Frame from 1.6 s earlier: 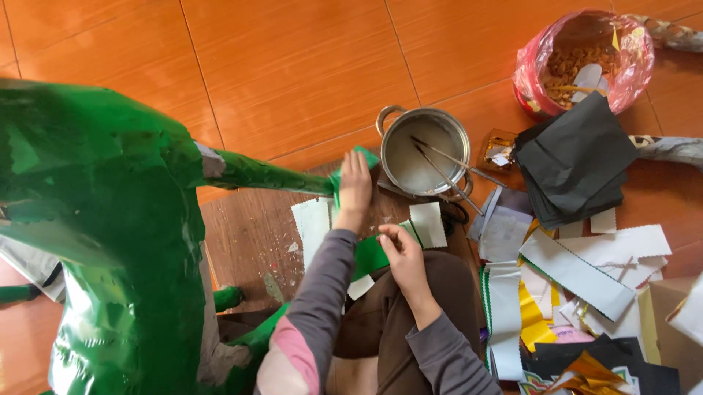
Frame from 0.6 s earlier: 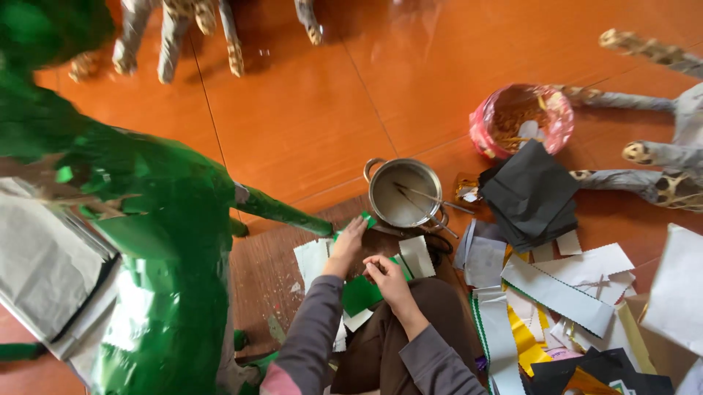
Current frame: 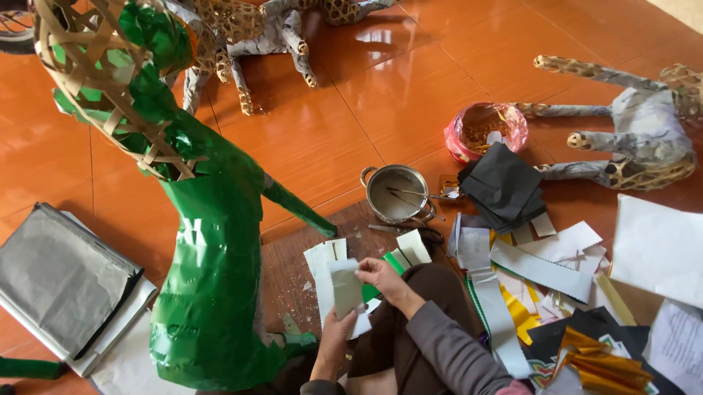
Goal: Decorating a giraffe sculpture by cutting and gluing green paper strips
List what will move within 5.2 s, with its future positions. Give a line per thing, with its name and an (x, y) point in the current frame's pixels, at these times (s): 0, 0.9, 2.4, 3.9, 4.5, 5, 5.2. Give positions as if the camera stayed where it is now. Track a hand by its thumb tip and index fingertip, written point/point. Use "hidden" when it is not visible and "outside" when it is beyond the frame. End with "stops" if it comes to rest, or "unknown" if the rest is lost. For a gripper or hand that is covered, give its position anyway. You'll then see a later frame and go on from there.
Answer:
thin wooden glue stick: (409, 202) (407, 201) (317, 291) (311, 284) (314, 289) (324, 292) (320, 286)
green paper strip with white back: (345, 287) (329, 300) (323, 295) (327, 303) stops
left hand: (358, 308)/(356, 298) (331, 310)/(330, 305) (326, 300)/(323, 297) (333, 311)/(324, 306) (331, 309)/(320, 309) (332, 309)/(322, 312) (330, 311)/(319, 317)
right hand: (355, 272)/(358, 268) (423, 219)/(421, 212) (343, 301)/(334, 295) (333, 296)/(322, 287) (342, 293)/(331, 294) (355, 301)/(341, 290) (351, 299)/(339, 287)

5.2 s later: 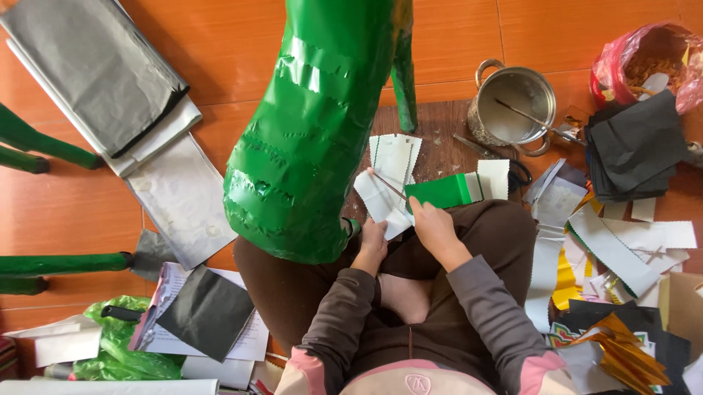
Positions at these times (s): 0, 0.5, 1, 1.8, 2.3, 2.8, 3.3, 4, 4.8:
thin wooden glue stick: (392, 188) (447, 243) hidden hidden hidden hidden hidden hidden hidden
green paper strip with white back: (381, 203) (393, 183) (415, 191) (464, 256) (386, 179) outside outside outside outside
left hand: (388, 214)/(369, 213) (389, 193)/(391, 191) (403, 194)/(406, 191) (434, 255)/(424, 217) (314, 180)/(314, 176) outside outside outside outside
right hand: (424, 215)/(416, 198) (473, 273)/(468, 261) (492, 282)/(485, 265) (473, 251)/(470, 253) (468, 175)/(462, 170) outside outside outside outside

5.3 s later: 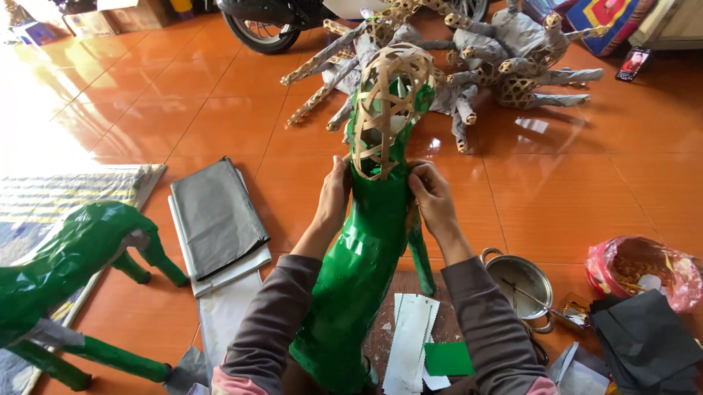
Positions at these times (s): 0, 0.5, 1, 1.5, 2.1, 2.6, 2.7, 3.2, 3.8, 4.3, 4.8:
thin wooden glue stick: hidden hidden hidden (527, 307) (527, 307) (527, 307) (527, 307) (527, 307) (503, 302) (430, 342) (415, 340)
green paper strip with white back: (448, 359) (448, 359) (448, 359) (448, 359) (470, 357) (469, 337) (452, 350) (463, 359) (418, 332) (410, 345) (412, 353)
left hand: (337, 156)/(357, 151) (345, 152)/(363, 150) (349, 146)/(369, 142) (364, 240)/(366, 226) (416, 386)/(424, 380) (436, 382)/(427, 350) (451, 378)/(438, 340) (445, 362)/(445, 361) (418, 353)/(410, 346) (413, 355)/(401, 346) (413, 363)/(405, 350)
right hand: (412, 175)/(411, 178) (408, 174)/(415, 176) (411, 198)/(410, 173) (457, 298)/(453, 286) (426, 368)/(442, 351) (462, 352)/(466, 350) (464, 356)/(463, 351) (516, 324)/(522, 314) (500, 330)/(495, 322) (456, 372)/(449, 360) (443, 375)/(427, 355)

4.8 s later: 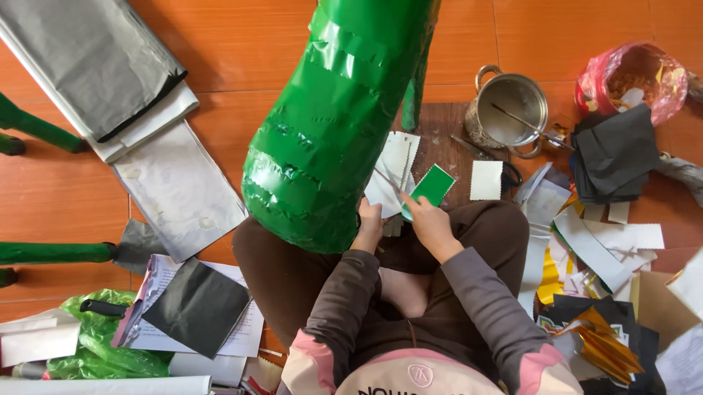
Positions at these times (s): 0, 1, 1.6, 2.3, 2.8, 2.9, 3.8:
thin wooden glue stick: (391, 183) (396, 200) (511, 144) (411, 191) (423, 220) (417, 231) hidden
green paper strip with white back: (382, 193) (382, 197) (377, 186) (380, 184) (385, 184) (385, 183) (422, 206)
left hand: (383, 202)/(373, 191) (382, 205)/(371, 195) (380, 202)/(371, 193) (377, 193)/(372, 188) (374, 191)/(372, 187) (374, 189)/(372, 184) (406, 205)/(403, 190)
right hand: (417, 212)/(402, 195) (426, 218)/(415, 209) (530, 163)/(525, 160) (447, 209)/(436, 202) (445, 252)/(439, 242) (444, 256)/(437, 244) (440, 169)/(434, 165)

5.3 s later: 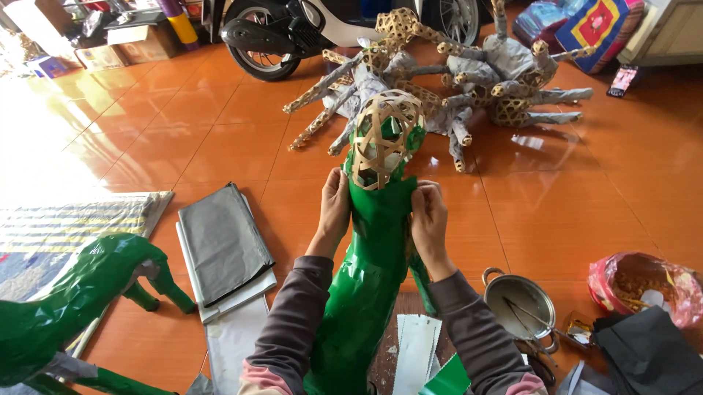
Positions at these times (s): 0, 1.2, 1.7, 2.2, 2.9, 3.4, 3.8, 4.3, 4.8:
left hand: (343, 169)/(352, 170) (360, 169)/(363, 156) (336, 184)/(341, 173) (343, 176)/(363, 164) (336, 174)/(361, 164) (341, 175)/(364, 168) (334, 181)/(343, 166) (419, 386)/(410, 381) (430, 356)/(424, 356)
right hand: (421, 189)/(413, 200) (399, 183)/(384, 177) (414, 183)/(407, 170) (402, 178)/(402, 181) (408, 183)/(407, 177) (411, 200)/(399, 177) (427, 213)/(424, 187) (455, 371)/(449, 362) (450, 377)/(440, 363)

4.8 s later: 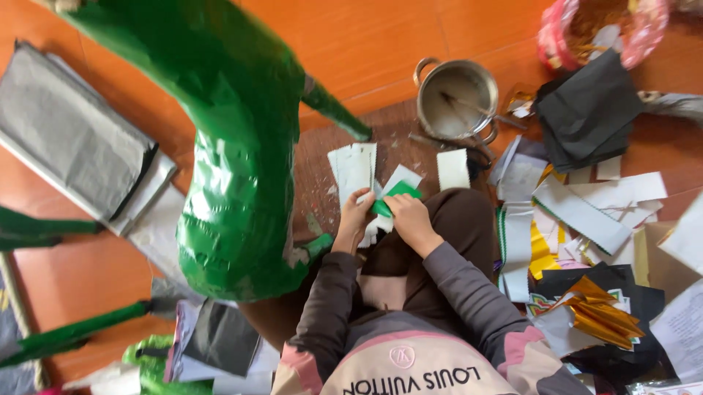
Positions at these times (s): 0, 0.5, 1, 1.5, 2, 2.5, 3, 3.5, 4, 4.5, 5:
thin wooden glue stick: (464, 121) (464, 121) (437, 133) (403, 197) (341, 213) (343, 210) (352, 193) (358, 221) (384, 244) (443, 166) (488, 190)
green paper strip with white back: (393, 201) (370, 187) (352, 208) (354, 211) (361, 217) (360, 217) (358, 212) (351, 210) (347, 192) (370, 195) (355, 252)
green paper strip with white back: (403, 180) (396, 197) stops
left hand: (372, 192)/(368, 191) (374, 203)/(366, 201) (356, 217)/(350, 211) (357, 217)/(349, 209) (355, 217)/(356, 212) (355, 217)/(357, 213) (354, 218)/(356, 213) (347, 212)/(350, 205) (336, 195)/(335, 186) (357, 189)/(369, 182) (349, 228)/(344, 227)
right hand: (395, 206)/(384, 197) (447, 150)/(448, 141) (454, 170)/(445, 154) (417, 199)/(410, 191) (370, 226)/(354, 213) (370, 225)/(356, 213) (384, 219)/(376, 208) (391, 234)/(386, 226) (423, 265)/(412, 250) (452, 174)/(446, 153) (364, 237)/(349, 198)

